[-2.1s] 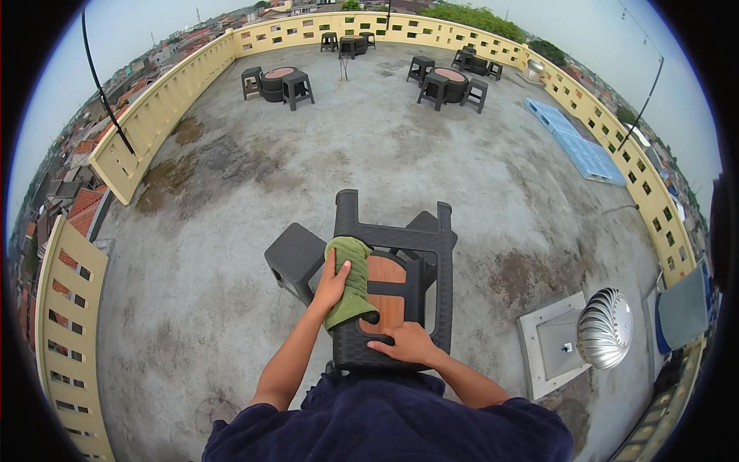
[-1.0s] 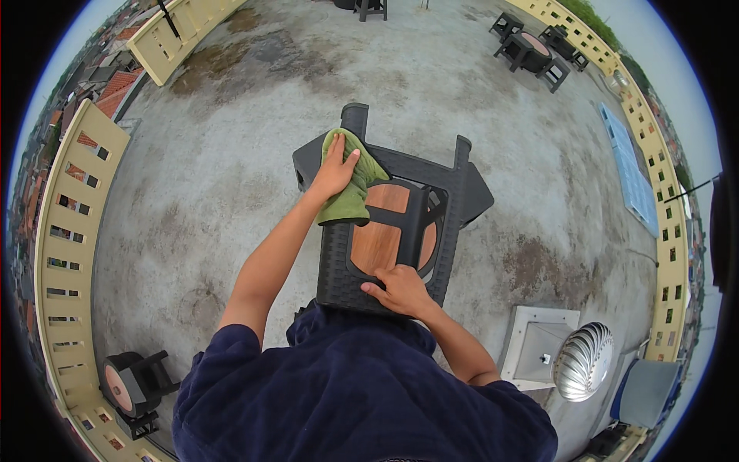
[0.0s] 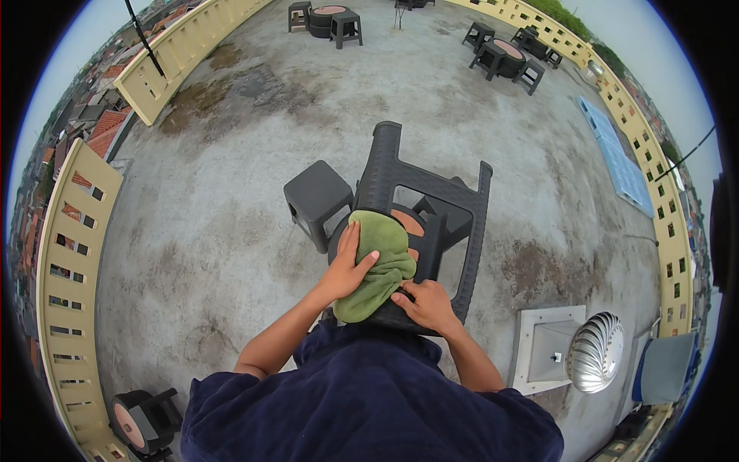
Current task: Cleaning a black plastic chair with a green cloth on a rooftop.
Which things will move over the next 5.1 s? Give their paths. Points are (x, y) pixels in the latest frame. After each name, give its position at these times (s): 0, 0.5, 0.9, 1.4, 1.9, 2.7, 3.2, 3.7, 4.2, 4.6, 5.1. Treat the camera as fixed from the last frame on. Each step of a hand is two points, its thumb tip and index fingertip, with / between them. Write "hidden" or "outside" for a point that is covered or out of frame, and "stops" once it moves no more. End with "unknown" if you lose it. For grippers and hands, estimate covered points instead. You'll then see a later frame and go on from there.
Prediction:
black plastic stool: (413, 238) (391, 244) (414, 242) (418, 241) (407, 240) (332, 234) (340, 244) (353, 244) (355, 244) (361, 248) (371, 244)
green and grey cloth: (375, 264) (354, 186) (386, 234) (377, 269) (369, 277) (382, 282) (378, 243) (391, 205) (391, 217) (401, 220) (428, 189)
left hand: (376, 255)/(355, 222) (360, 144)/(345, 123) (383, 201)/(370, 183) (369, 278)/(361, 251) (351, 253)/(346, 239) (378, 285)/(375, 277) (386, 305)/(367, 281) (392, 315)/(371, 289) (397, 314)/(375, 284) (400, 313)/(374, 291) (404, 314)/(379, 292)
right hand: (391, 297)/(405, 296) (374, 321)/(397, 308) (391, 309)/(411, 308) (397, 297)/(413, 304) (397, 292)/(409, 298) (370, 270)/(387, 244) (360, 235)/(357, 211) (372, 192)/(372, 169) (357, 224)/(352, 206) (373, 225)/(372, 208) (407, 176)/(417, 153)

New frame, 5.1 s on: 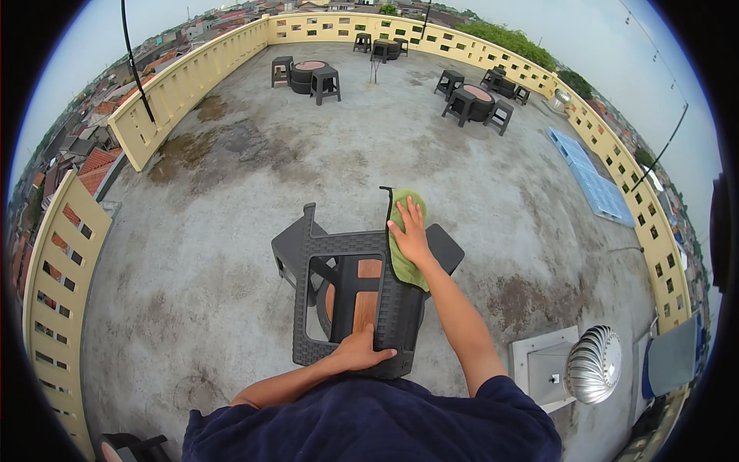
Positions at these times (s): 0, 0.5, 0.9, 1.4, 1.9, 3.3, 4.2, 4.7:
black plastic stool: (358, 291) (353, 282) (420, 300) (395, 324) (340, 380) (304, 375) (333, 408) (339, 447)
green and grey cloth: (408, 237) (395, 303) (461, 279) (436, 310) (389, 349) (341, 326) (368, 441) (354, 422)
left hand: (394, 352)/(369, 335) (396, 357)/(379, 332) (433, 361)/(409, 338) (420, 382)/(398, 367) (316, 383)/(331, 382) (298, 376)/(343, 359) (317, 413)/(356, 393) (328, 448)/(385, 436)
right hand: (387, 226)/(395, 205) (380, 314)/(383, 291) (443, 268)/(446, 251) (437, 265)/(426, 279) (348, 314)/(358, 323) (309, 344)/(292, 320) (360, 434)/(382, 409) (320, 394)/(348, 364)

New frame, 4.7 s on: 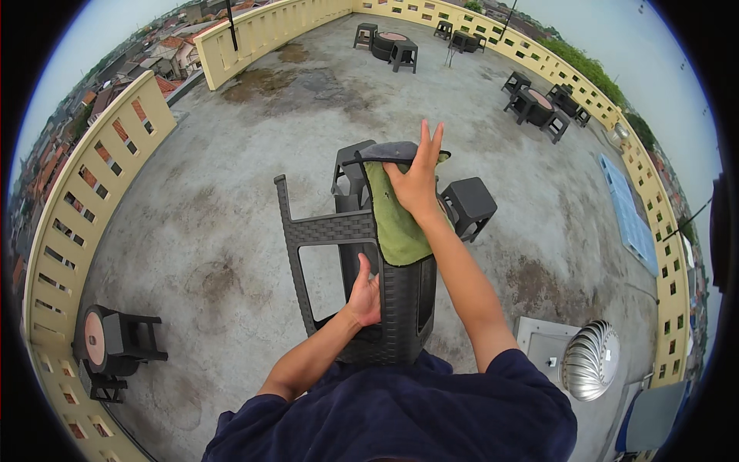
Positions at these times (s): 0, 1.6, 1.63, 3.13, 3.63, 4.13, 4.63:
black plastic stool: (367, 260) (364, 262) (363, 262) (349, 263) (354, 261) (368, 263) (389, 259)
green and grey cloth: (400, 202) (423, 316) (423, 320) (417, 292) (421, 286) (420, 288) (431, 227)
left hand: (358, 255)/(410, 262) (354, 270)/(378, 263) (352, 270)/(376, 262) (332, 257)/(359, 242) (335, 259)/(365, 246) (341, 265)/(373, 253) (364, 266)/(403, 260)
right hand: (383, 167)/(416, 126) (395, 317)/(408, 279) (400, 321)/(412, 284) (415, 308)/(416, 280) (409, 297)/(406, 278) (420, 280)/(416, 278) (449, 228)/(443, 228)

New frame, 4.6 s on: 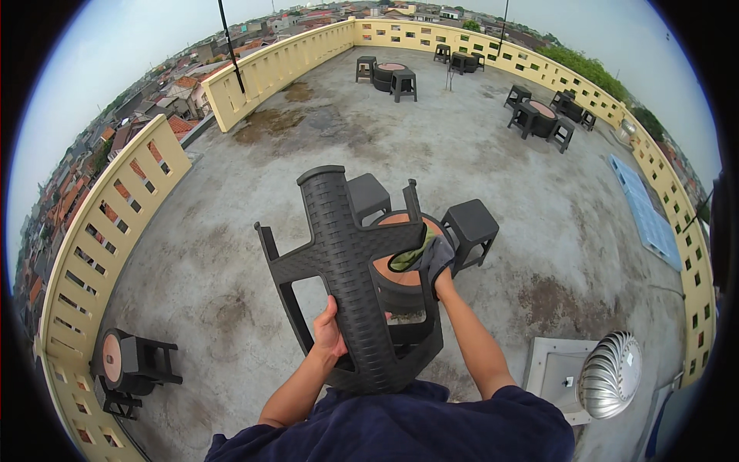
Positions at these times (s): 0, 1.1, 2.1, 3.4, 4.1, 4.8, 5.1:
green and grey cloth: (423, 254) (415, 235) (431, 253) (476, 264) (399, 260) (399, 249) (411, 249)
right hand: (439, 254)/(436, 254) (418, 233)/(423, 217) (455, 246)/(439, 234) (459, 268)/(465, 243) (400, 276)/(388, 231) (383, 229)/(389, 226) (386, 222)/(400, 236)

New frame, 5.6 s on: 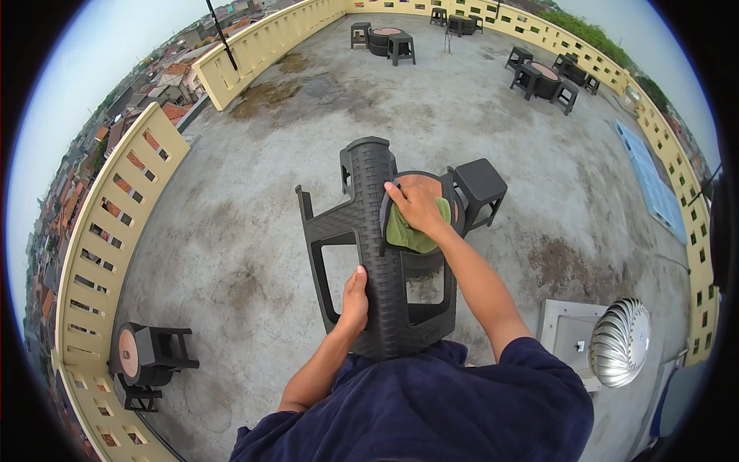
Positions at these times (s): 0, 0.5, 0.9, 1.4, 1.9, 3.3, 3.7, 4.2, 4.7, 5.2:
black plastic stool: (381, 256) (394, 254) (416, 250) (384, 251) (378, 252) (371, 251) (390, 248) (383, 251) (376, 256) (353, 263)
green and grey cloth: (413, 223) (450, 225) (427, 234) (438, 230) (427, 228) (427, 224) (405, 244) (414, 243) (414, 245) (405, 258)
left hand: (359, 267)/(377, 266) (358, 267)/(373, 269) (385, 278)/(342, 237) (361, 289)/(321, 249) (365, 292)/(322, 254) (366, 293)/(319, 256) (375, 293)/(330, 254) (372, 297)/(326, 260) (369, 293)/(323, 265) (339, 274)/(344, 290)
right hand: (388, 187)/(406, 207) (435, 189)/(444, 207) (372, 212)/(403, 217) (392, 235)/(418, 221) (398, 244)/(395, 224) (403, 248)/(406, 219) (366, 250)/(378, 214) (372, 246)/(380, 220) (375, 242)/(382, 226) (370, 266)/(387, 238)

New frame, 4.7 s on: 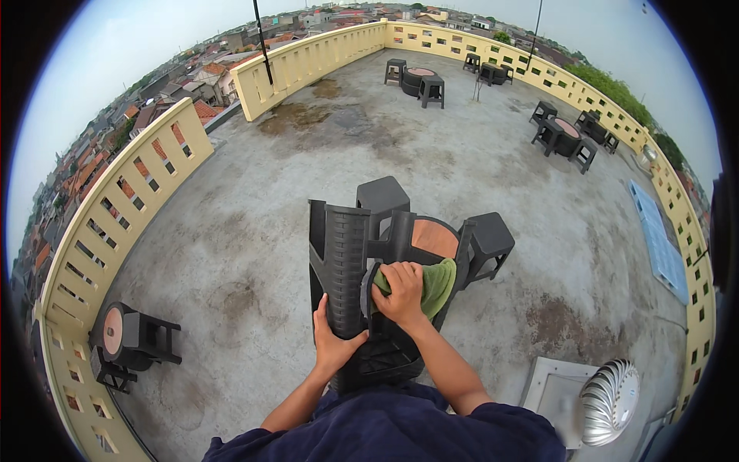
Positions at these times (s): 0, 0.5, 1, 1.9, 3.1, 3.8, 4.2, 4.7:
black plastic stool: (375, 295) (352, 297) (342, 290) (345, 287) (371, 307) (398, 333) (401, 339) (395, 355)
green and grey cloth: (413, 290) (403, 301) (381, 260) (373, 285) (344, 300) (402, 371) (377, 334) (407, 339)
left hand: (364, 328)/(324, 295) (338, 306)/(340, 322) (343, 303)/(353, 296) (352, 301)/(358, 297) (306, 263)/(290, 248) (398, 338)/(386, 349) (405, 335)/(396, 349) (412, 345)/(397, 349)
right hand: (377, 282)/(386, 268) (368, 304)/(388, 280) (352, 284)/(348, 251) (394, 240)/(399, 246) (391, 328)/(408, 324) (443, 349)/(437, 356) (395, 365)/(410, 351) (412, 357)/(426, 355)

